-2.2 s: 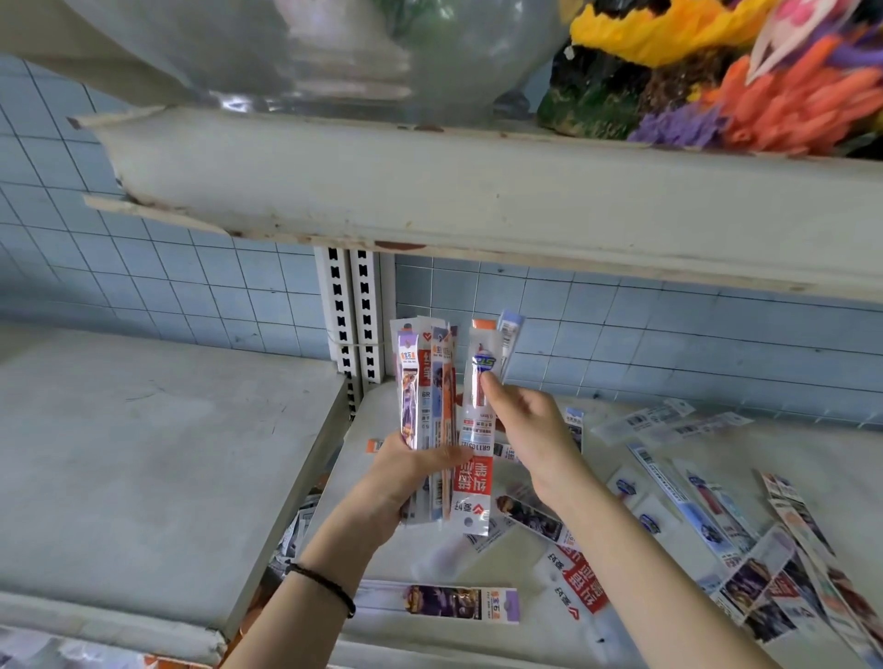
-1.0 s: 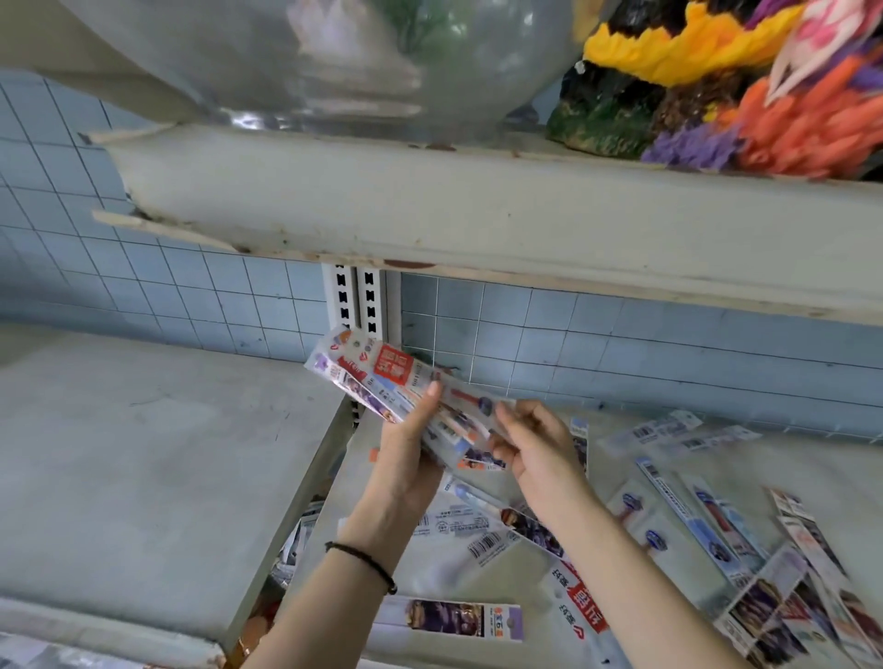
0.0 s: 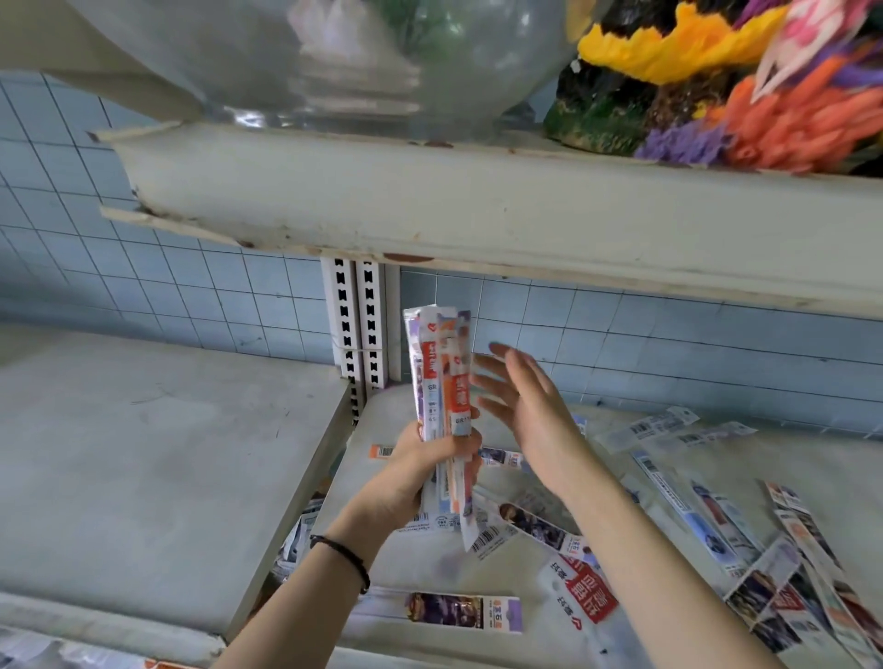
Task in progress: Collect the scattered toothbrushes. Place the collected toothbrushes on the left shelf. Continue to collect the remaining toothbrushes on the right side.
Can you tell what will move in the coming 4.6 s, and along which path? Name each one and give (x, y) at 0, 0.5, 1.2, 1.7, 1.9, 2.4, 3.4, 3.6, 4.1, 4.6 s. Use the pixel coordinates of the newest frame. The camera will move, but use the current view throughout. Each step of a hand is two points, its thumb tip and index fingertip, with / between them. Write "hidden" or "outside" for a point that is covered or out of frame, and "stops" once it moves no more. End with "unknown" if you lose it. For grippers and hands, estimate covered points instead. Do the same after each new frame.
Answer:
bundle of packaged toothbrushes: (443, 414) (478, 429) (291, 434) (203, 455) (185, 460) (196, 459) (180, 443) stops
bunch of toothbrush packs with red labels: (593, 582) (593, 582) (593, 582) (593, 582) (593, 582) (593, 582) (593, 582) (593, 582) (633, 539) (636, 426)
left hand: (483, 453)/(480, 427) (501, 494)/(512, 455) (265, 452)/(245, 387) (137, 435)/(152, 402) (130, 440)/(139, 394) (116, 422)/(155, 394) (558, 553)/(532, 487) (563, 536)/(550, 478) (553, 489)/(541, 459) (645, 473)/(635, 468)
right hand: (493, 356)/(481, 349) (448, 416)/(469, 344) (256, 376)/(309, 346) (142, 394)/(223, 359) (161, 400)/(198, 357) (200, 397)/(213, 381) (599, 533)/(597, 496) (608, 561)/(587, 491) (621, 540)/(622, 521) (607, 425)/(626, 434)

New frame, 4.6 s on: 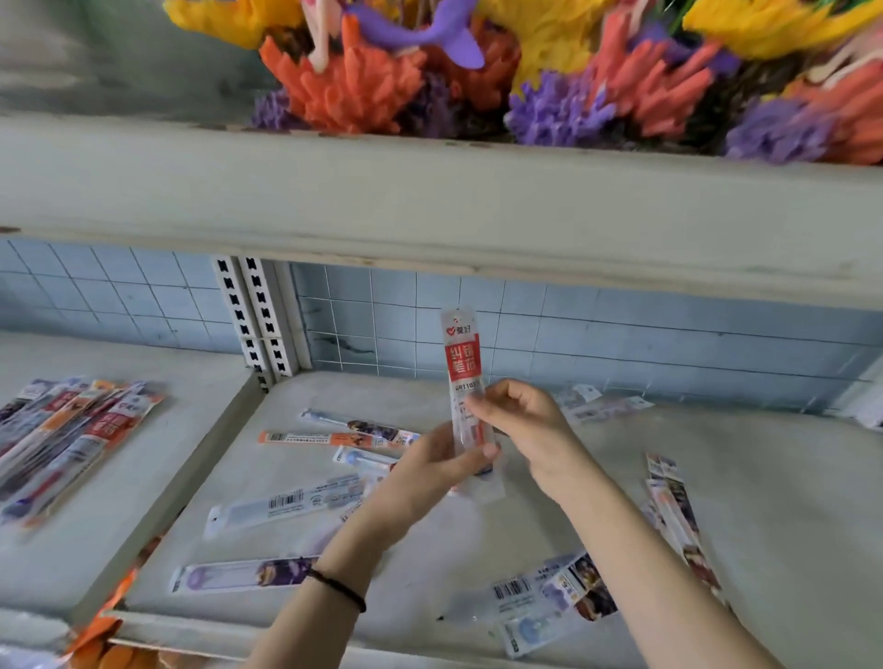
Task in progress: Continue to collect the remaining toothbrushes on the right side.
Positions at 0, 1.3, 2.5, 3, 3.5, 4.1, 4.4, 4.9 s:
bunch of toothbrush packs with red labels: (469, 400) (452, 409) (417, 423) (438, 426) (448, 433) (441, 438) (435, 436) (415, 426)
dark cartoon toothbrush pack: (370, 461) (474, 421) (418, 426) hidden hidden hidden hidden hidden
blue cartoon toothbrush pack: hidden hidden (476, 429) (451, 431) (458, 437) (450, 440) (445, 439) hidden
light blue toothbrush pack: (573, 475) (573, 475) (573, 475) (573, 475) (548, 464) (544, 446) (520, 419) (505, 417)
blue cartoon toothbrush pack: (608, 490) (608, 490) (608, 490) (608, 490) (566, 473) (526, 421) (531, 389) (535, 400)
left hand: (494, 446)/(492, 443) (459, 424)/(481, 423) (431, 430)/(445, 422) (456, 431)/(473, 423) (466, 436)/(472, 428) (459, 437)/(467, 430) (454, 438)/(461, 432) (461, 427)/(452, 433)
right hand: (463, 402)/(480, 409) (481, 373)/(485, 368) (475, 446)/(479, 430) (485, 449)/(485, 451) (548, 481)/(567, 470) (532, 421)/(529, 406) (541, 381)/(545, 377) (543, 401)/(555, 401)

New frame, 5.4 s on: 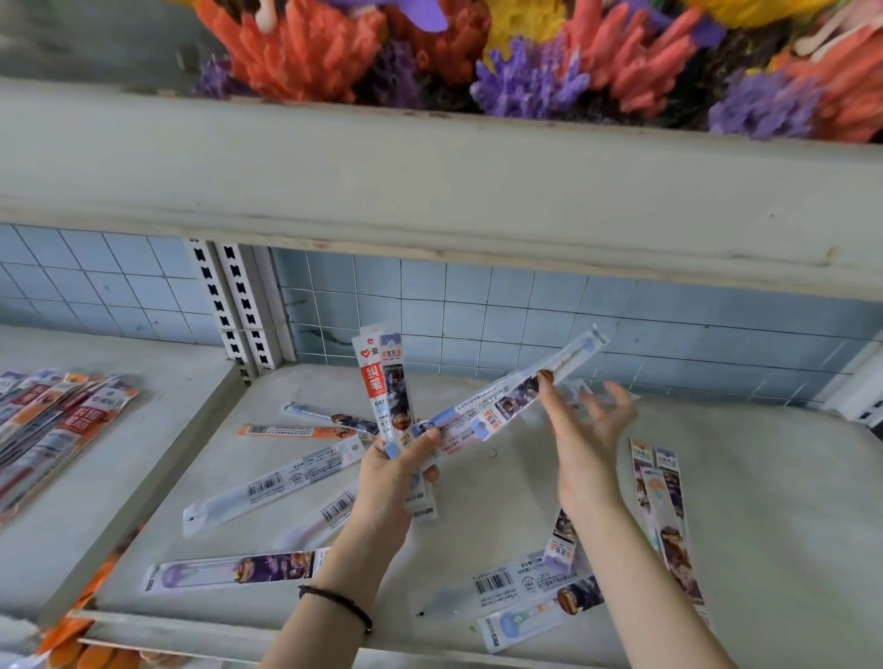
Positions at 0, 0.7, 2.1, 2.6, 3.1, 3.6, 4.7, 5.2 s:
bunch of toothbrush packs with red labels: (395, 418) (397, 417) (428, 424) (422, 428) (454, 440) (442, 441) (441, 438) (433, 438)
light blue toothbrush pack: (490, 400) (491, 421) (436, 438) (431, 445) (457, 458) (445, 458) (445, 458) hidden
blue cartoon toothbrush pack: (531, 389) (525, 474) (525, 473) (510, 473) (487, 435) (466, 435) (461, 432) hidden
purple cartoon toothbrush pack: (563, 531) (563, 531) (563, 531) (563, 531) (563, 531) (579, 508) (537, 436) (476, 414)
left hand: (440, 436)/(432, 437) (440, 417)/(445, 422) (445, 408)/(462, 415) (440, 414)/(456, 415) (475, 433)/(501, 433) (464, 434)/(474, 432) (467, 438)/(478, 431) (472, 446)/(459, 447)
right hand: (547, 386)/(593, 377) (531, 426)/(537, 405) (517, 459)/(504, 453) (510, 466)/(508, 459) (488, 416)/(487, 419) (568, 483)/(558, 479) (515, 428)/(522, 433) (517, 398)/(519, 403)

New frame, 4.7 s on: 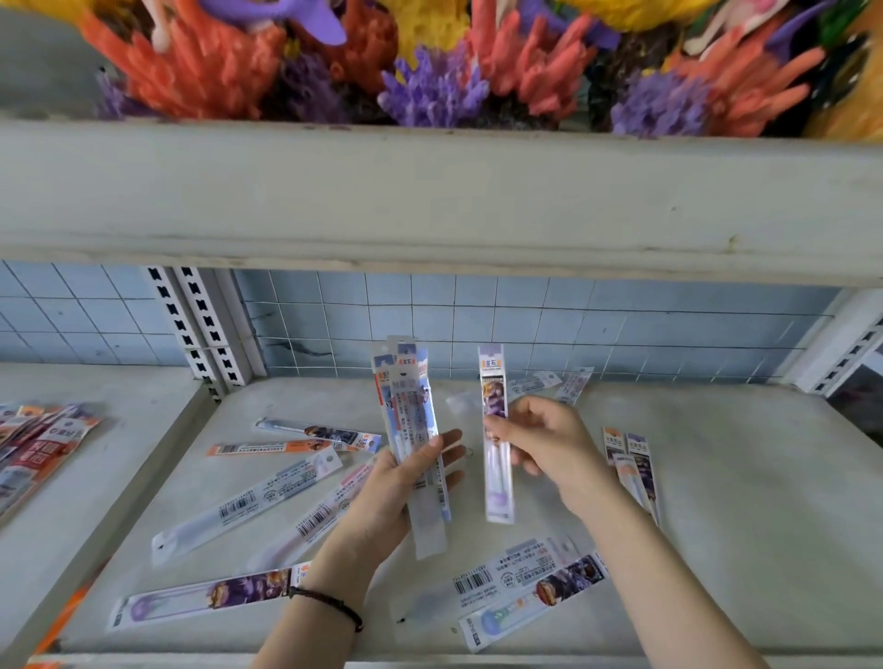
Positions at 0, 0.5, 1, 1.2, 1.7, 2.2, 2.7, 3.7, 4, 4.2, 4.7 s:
bunch of toothbrush packs with red labels: (414, 441) (406, 443) (404, 440) (397, 441) (398, 440) (396, 441) (394, 442) (401, 440) (405, 438) (411, 429) (457, 383)
purple cartoon toothbrush pack: (495, 433) (433, 418) (432, 415) (421, 416) (422, 418) (418, 419) (415, 421) hidden hidden hidden hidden
clear black-label toothbrush pack: (521, 386) (521, 386) (509, 392) (488, 421) (495, 432) (495, 443) (498, 444) (410, 432) (404, 433) (410, 417) hidden
clear red-label toothbrush pack: (573, 388) (573, 388) (573, 388) (549, 397) (541, 408) (501, 442) (502, 444) (418, 434) (443, 439) (450, 425) (462, 385)
left hand: (440, 440)/(451, 431) (444, 448)/(433, 449) (440, 449)/(427, 447) (438, 444)/(422, 441) (433, 444)/(427, 441) (431, 443)/(423, 439) (428, 443)/(423, 440) (439, 433)/(446, 435) (437, 438)/(449, 429) (450, 432)/(463, 428) (488, 439)/(475, 422)
right hand: (486, 426)/(494, 431) (488, 396)/(491, 400) (473, 430)/(481, 404) (476, 447)/(475, 446) (481, 425)/(531, 400) (487, 447)/(488, 435) (492, 456)/(494, 431) (432, 453)/(429, 440) (460, 417)/(458, 419) (458, 399)/(460, 400) (429, 355)/(470, 291)

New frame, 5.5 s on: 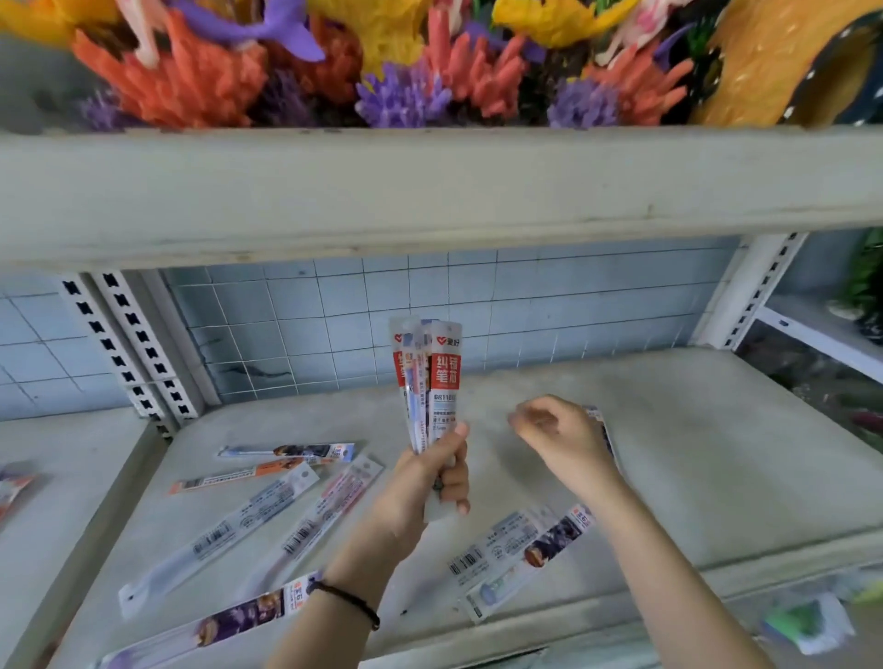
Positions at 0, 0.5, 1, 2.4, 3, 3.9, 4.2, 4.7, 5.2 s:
bunch of toothbrush packs with red labels: (430, 414) (476, 400) (525, 414) (610, 406) (585, 402) (655, 394) (593, 395) (366, 419) (230, 435)
clear red-label toothbrush pack: (441, 411) (489, 400) (535, 412) hidden hidden hidden hidden hidden hidden
bunch of orange cartoon toothbrush packs: (602, 435) (641, 432) (722, 418) outside outside outside (878, 385) (530, 441) (224, 473)
blue-tipped cartoon toothbrush pack: (531, 559) (531, 559) (531, 559) (531, 559) (531, 559) (531, 559) (531, 559) (492, 542) (439, 511)
clear barcode toothbrush pack: (472, 561) (472, 561) (472, 561) (472, 561) (472, 561) (472, 561) (472, 561) (459, 551) (402, 509)
left hand: (472, 429)/(453, 455) (525, 415)/(507, 438) (568, 419)/(564, 444) (660, 442)/(644, 432) (630, 402)/(616, 414) (684, 447)/(651, 439) (629, 430)/(629, 430) (431, 448)/(413, 442) (302, 460)/(284, 459)
right hand: (511, 414)/(512, 412) (585, 453)/(574, 421) (596, 442)/(583, 427) (649, 369)/(650, 376) (653, 411)/(683, 421) (654, 374)/(650, 306) (641, 320)/(618, 309) (495, 549)/(478, 516) (446, 519)/(459, 505)

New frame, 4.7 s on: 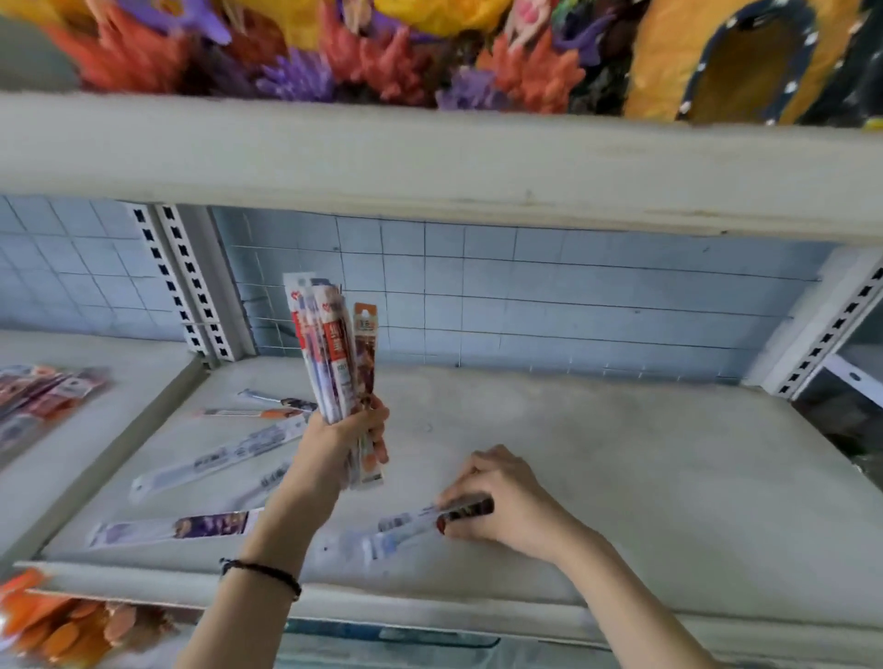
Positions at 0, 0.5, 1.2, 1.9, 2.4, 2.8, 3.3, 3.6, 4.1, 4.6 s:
bunch of toothbrush packs with red labels: (335, 379) (226, 370) (311, 401) (315, 382) (363, 401) (336, 395) (333, 406) (370, 417) (407, 405) (398, 404)
bunch of orange cartoon toothbrush packs: (366, 390) (256, 374) hidden hidden hidden hidden hidden hidden hidden hidden
blue-tipped cartoon toothbrush pack: (435, 521) (375, 481) (385, 415) (387, 460) (379, 446) (381, 380) (392, 403) (373, 404) (394, 393) (385, 393)
clear barcode toothbrush pack: (403, 521) (363, 472) (382, 421) (427, 449) (393, 471) (392, 402) (406, 428) (398, 436) hidden hidden
left hand: (389, 418)/(376, 410) (281, 405)/(265, 400) (364, 400)/(365, 415) (359, 416)/(355, 366) (379, 452)/(374, 447) (376, 431)/(366, 421) (364, 431)/(371, 431) (403, 460)/(417, 435) (430, 467)/(425, 454) (422, 452)/(403, 456)
right hand: (436, 528)/(433, 497) (404, 493)/(415, 481) (411, 420)/(416, 424) (415, 473)/(413, 456) (410, 460)/(407, 413) (435, 374)/(442, 367) (408, 411)/(402, 388) (389, 418)/(394, 386) (371, 376)/(408, 325) (362, 376)/(380, 356)

